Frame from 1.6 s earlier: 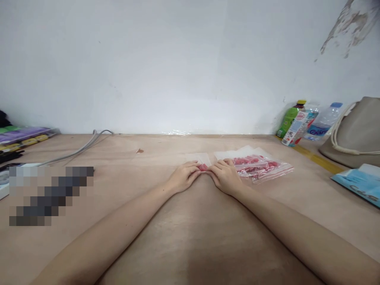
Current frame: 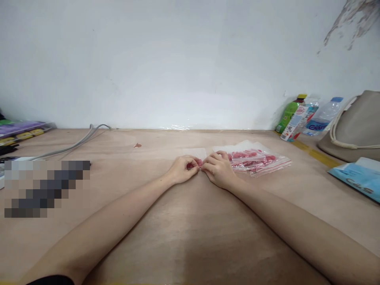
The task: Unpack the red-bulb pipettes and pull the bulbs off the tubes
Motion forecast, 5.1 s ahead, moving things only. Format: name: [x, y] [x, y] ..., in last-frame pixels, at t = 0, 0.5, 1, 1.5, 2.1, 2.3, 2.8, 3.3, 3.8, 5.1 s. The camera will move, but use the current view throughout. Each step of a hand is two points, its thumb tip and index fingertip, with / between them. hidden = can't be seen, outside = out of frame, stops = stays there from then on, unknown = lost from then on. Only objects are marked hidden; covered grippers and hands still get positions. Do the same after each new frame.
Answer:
clear zip bag: [195, 158] [194, 159] [193, 170] [187, 172] [186, 170] [187, 170] [186, 169] [177, 160] [179, 164] [184, 169]
bunch of red-bulb pipettes: hidden hidden hidden hidden [191, 168] [193, 168] [199, 163] [208, 156] [209, 156] hidden
bunch of red-bulb pipettes: hidden hidden hidden hidden hidden hidden hidden [177, 160] [177, 163] [184, 166]
left hand: [200, 167]/[199, 171] [193, 160]/[195, 163] [194, 171]/[197, 162] [186, 177]/[189, 165] [188, 175]/[189, 166] [187, 173]/[189, 166] [185, 171]/[186, 166] [175, 161]/[176, 159] [169, 167]/[177, 160] [176, 170]/[186, 163]
right hand: [203, 166]/[203, 170] [200, 169]/[199, 171] [207, 167]/[205, 166] [198, 178]/[194, 163] [197, 176]/[193, 170] [198, 172]/[191, 167] [201, 166]/[202, 160] [208, 163]/[204, 164] [206, 165]/[205, 165] [198, 169]/[197, 167]

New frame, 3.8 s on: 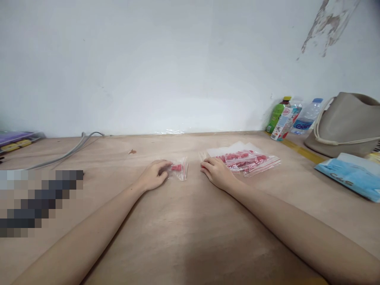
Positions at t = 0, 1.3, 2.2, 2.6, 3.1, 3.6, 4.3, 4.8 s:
clear zip bag: [176, 169] [180, 173] [177, 175] [174, 170] [160, 172] [155, 169] [150, 163] [146, 162]
bunch of red-bulb pipettes: [173, 168] [180, 170] [184, 173] [188, 164] [193, 165] [186, 159] [184, 163] [184, 163]
left hand: [165, 172]/[174, 165] [172, 175]/[182, 167] [178, 179]/[182, 167] [173, 177]/[177, 165] [164, 164]/[162, 159] [161, 175]/[164, 163] [158, 166]/[157, 157] [153, 159]/[152, 157]
right hand: [202, 168]/[201, 168] [194, 173]/[193, 170] [186, 177]/[186, 174] [195, 165]/[189, 161] [191, 157]/[184, 154] [185, 170]/[182, 170] [234, 163]/[232, 153] [241, 160]/[238, 157]

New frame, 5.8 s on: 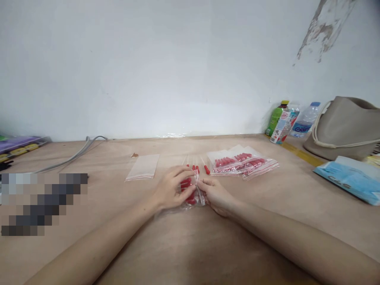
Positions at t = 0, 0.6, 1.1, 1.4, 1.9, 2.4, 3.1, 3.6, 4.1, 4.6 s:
clear zip bag: [185, 194] [180, 198] [176, 199] [177, 199] [177, 199] [178, 198] [180, 195] [180, 195] [181, 193] [181, 192]
bunch of red-bulb pipettes: hidden hidden hidden hidden hidden hidden [181, 192] [188, 187] [206, 167] [192, 159]
left hand: [191, 185]/[195, 175] [189, 189]/[200, 183] [193, 187]/[200, 189] [192, 188]/[198, 189] [191, 185]/[194, 192] [183, 181]/[191, 177] [180, 202]/[183, 182] [181, 202]/[185, 180] [181, 202]/[185, 180] [179, 198]/[183, 179]
right hand: [194, 179]/[196, 186] [200, 193]/[198, 191] [198, 191]/[197, 194] [200, 190]/[200, 194] [198, 190]/[197, 195] [203, 195]/[195, 195] [187, 205]/[186, 191] [194, 190]/[188, 185] [214, 164]/[214, 160] [195, 163]/[191, 157]

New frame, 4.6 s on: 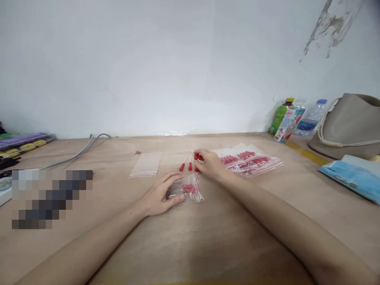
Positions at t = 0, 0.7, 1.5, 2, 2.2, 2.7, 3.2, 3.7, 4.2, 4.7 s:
clear zip bag: [184, 189] [183, 193] [183, 197] [182, 192] [169, 177] [146, 163] [146, 164] stops
clear zip bag: [227, 159] [227, 159] [227, 159] [227, 159] [227, 159] [227, 159] [227, 159] [226, 160] [203, 172] [187, 194]
bunch of red-bulb pipettes: [194, 157] [189, 164] stops
bunch of red-bulb pipettes: [185, 189] [185, 190] [196, 183] [214, 144] [195, 152] [177, 167] stops
left hand: [182, 196]/[185, 177] [178, 183]/[178, 170] [182, 193]/[185, 176] [176, 186]/[178, 185] [160, 170]/[160, 170] [144, 166]/[144, 162] [145, 169]/[150, 165] [164, 176]/[166, 173] [165, 176]/[169, 170] [190, 200]/[197, 183]
right hand: [198, 161]/[193, 155] [205, 180]/[203, 181] [199, 184]/[197, 182] [215, 147]/[214, 142] [197, 153]/[193, 151] [175, 170]/[176, 170] [201, 173]/[199, 169] [228, 165]/[226, 166] [224, 155]/[227, 157] [202, 179]/[204, 178]

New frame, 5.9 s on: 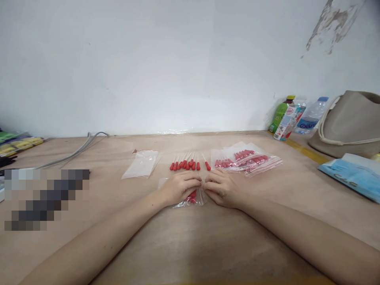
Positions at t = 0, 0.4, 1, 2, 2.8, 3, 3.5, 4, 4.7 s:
bunch of red-bulb pipettes: hidden hidden [185, 187] [196, 179] [192, 148] [182, 159] stops
left hand: [197, 186]/[202, 188] [196, 184]/[200, 190] [186, 180]/[195, 178] [179, 193]/[182, 178] [171, 183]/[170, 173] [166, 178]/[165, 169] [169, 179]/[171, 167] [169, 179]/[173, 168] [178, 202]/[187, 184]
right hand: [206, 187]/[206, 192] [203, 188]/[200, 192] [205, 188]/[199, 188] [198, 184]/[195, 179] [193, 150]/[189, 147] [183, 160]/[178, 158] [197, 167]/[196, 168] [195, 199]/[197, 193] [194, 194]/[196, 192]

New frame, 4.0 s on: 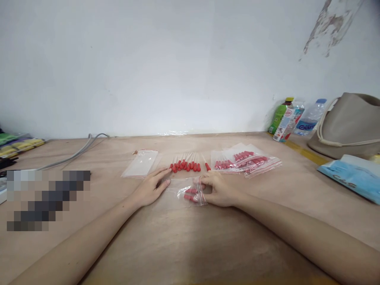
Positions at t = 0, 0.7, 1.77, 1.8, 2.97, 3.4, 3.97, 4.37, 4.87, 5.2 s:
clear zip bag: [185, 192] [184, 196] [183, 198] [183, 198] hidden [143, 162] [140, 164] stops
clear zip bag: [224, 162] [224, 162] [224, 162] [224, 162] [224, 162] [224, 161] [190, 185] [181, 203] [180, 199] [180, 198]
bunch of red-bulb pipettes: [187, 194] [191, 193] [191, 160] stops
left hand: [169, 180]/[173, 169] [178, 203]/[188, 185] [173, 186]/[175, 182] [173, 186]/[174, 182] unknown
right hand: [196, 201]/[197, 194] [194, 195]/[196, 193] [197, 161]/[190, 159] [196, 162]/[189, 160] [225, 173]/[220, 164] [228, 167]/[224, 167] [214, 187]/[204, 189] [205, 185]/[198, 182] [194, 190]/[198, 193] [203, 193]/[195, 192]

